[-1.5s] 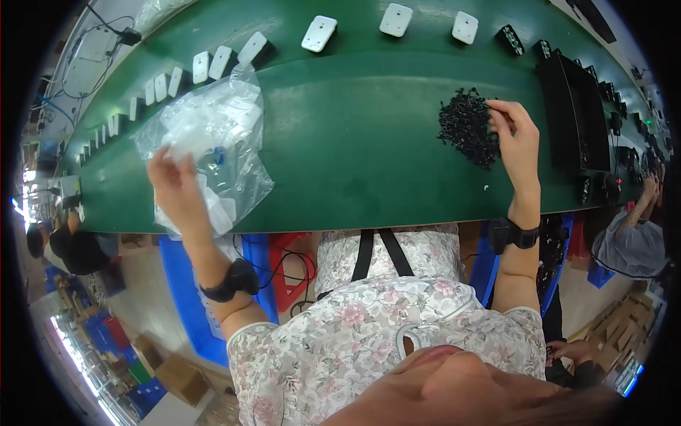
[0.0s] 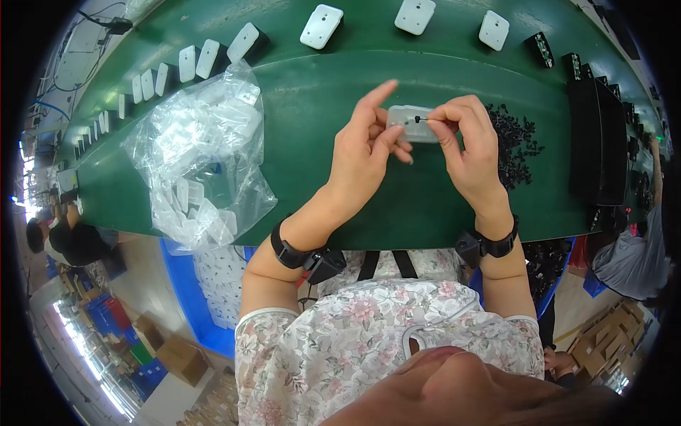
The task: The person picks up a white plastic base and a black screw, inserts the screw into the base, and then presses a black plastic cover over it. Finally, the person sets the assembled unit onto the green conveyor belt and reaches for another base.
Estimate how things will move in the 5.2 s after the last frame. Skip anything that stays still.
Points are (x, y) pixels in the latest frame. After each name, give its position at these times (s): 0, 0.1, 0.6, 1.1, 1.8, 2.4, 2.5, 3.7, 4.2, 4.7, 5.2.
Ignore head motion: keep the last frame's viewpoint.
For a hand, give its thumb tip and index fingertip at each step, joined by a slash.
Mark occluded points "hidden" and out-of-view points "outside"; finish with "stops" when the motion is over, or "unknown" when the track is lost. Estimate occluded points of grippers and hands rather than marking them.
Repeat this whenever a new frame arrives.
white plastic base: (413, 124) (408, 112) (415, 114) (410, 115) (434, 124) (347, 115) (346, 118) hidden hidden (393, 131) (342, 30)
small black screw: (418, 119) (413, 121) (411, 124) (406, 121) (413, 118) (338, 121) (341, 124) hidden hidden hidden hidden
black plastic cover: (596, 218) (596, 218) (596, 218) (596, 218) (596, 218) (579, 198) (578, 198) (350, 145) (354, 144) (381, 119) hidden
left hand: (401, 128)/(404, 112) (396, 122)/(395, 100) (409, 132)/(406, 125) (401, 126)/(400, 126) (395, 117)/(402, 104) (344, 117)/(325, 92) (348, 127)/(327, 99) (339, 152)/(370, 121) (353, 156)/(367, 122) (383, 130)/(379, 111) (337, 34)/(337, 36)
right hand: (431, 120)/(437, 115) (426, 123)/(433, 118) (421, 126)/(423, 123) (421, 124)/(440, 97) (422, 127)/(437, 118) (564, 192)/(582, 183) (561, 192)/(578, 180) (400, 152)/(379, 125) (403, 153)/(378, 126) (404, 129)/(403, 94) (440, 94)/(444, 68)

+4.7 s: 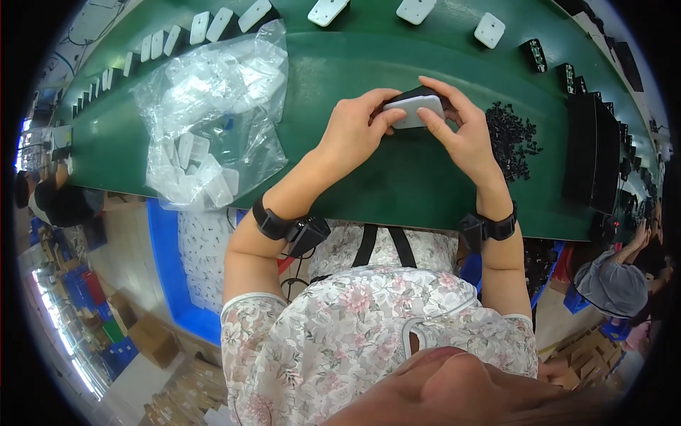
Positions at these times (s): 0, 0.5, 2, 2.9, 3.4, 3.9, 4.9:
white plastic base: (414, 112) (373, 10) outside stops
white plastic base: hidden hidden hidden (205, 120) (427, 117) (426, 122) (438, 105)
small black screw: hidden hidden hidden (469, 86) (442, 105) (434, 121) hidden
left hand: (400, 112)/(397, 93) (365, 14)/(363, 16) (347, 81)/(332, 68) (217, 119)/(195, 104) (429, 109)/(440, 90) (422, 117)/(439, 105) (429, 115)/(427, 112)
right hand: (422, 114)/(423, 80) (463, 85)/(469, 62) (493, 111)/(503, 110) (476, 92)/(472, 86) (447, 110)/(442, 108) (441, 125)/(445, 123) (442, 116)/(447, 118)

